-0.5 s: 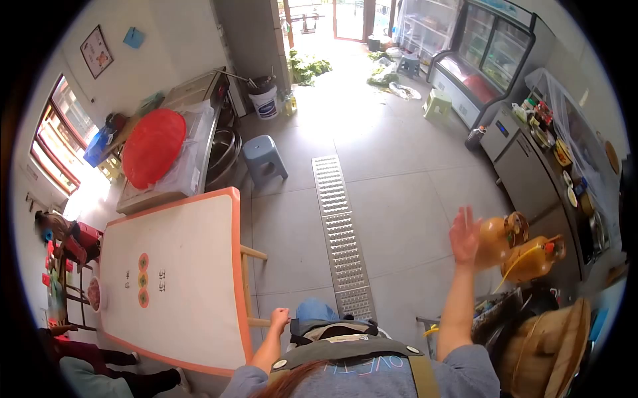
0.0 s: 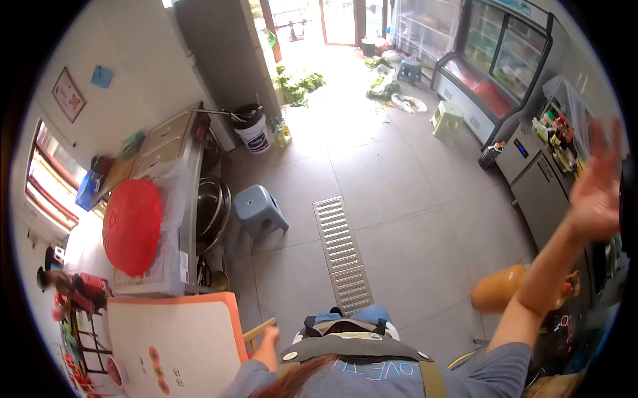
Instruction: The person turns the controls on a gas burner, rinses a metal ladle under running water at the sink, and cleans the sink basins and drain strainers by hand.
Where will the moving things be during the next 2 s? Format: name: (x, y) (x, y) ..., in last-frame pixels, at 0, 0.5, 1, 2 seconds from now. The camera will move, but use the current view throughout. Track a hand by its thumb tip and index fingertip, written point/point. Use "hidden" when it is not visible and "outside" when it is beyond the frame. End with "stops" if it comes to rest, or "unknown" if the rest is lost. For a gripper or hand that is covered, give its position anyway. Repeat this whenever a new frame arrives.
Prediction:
left hand: (277, 331)/(277, 335) (305, 201)/(304, 203) (303, 167)/(302, 167) (315, 94)/(315, 95)

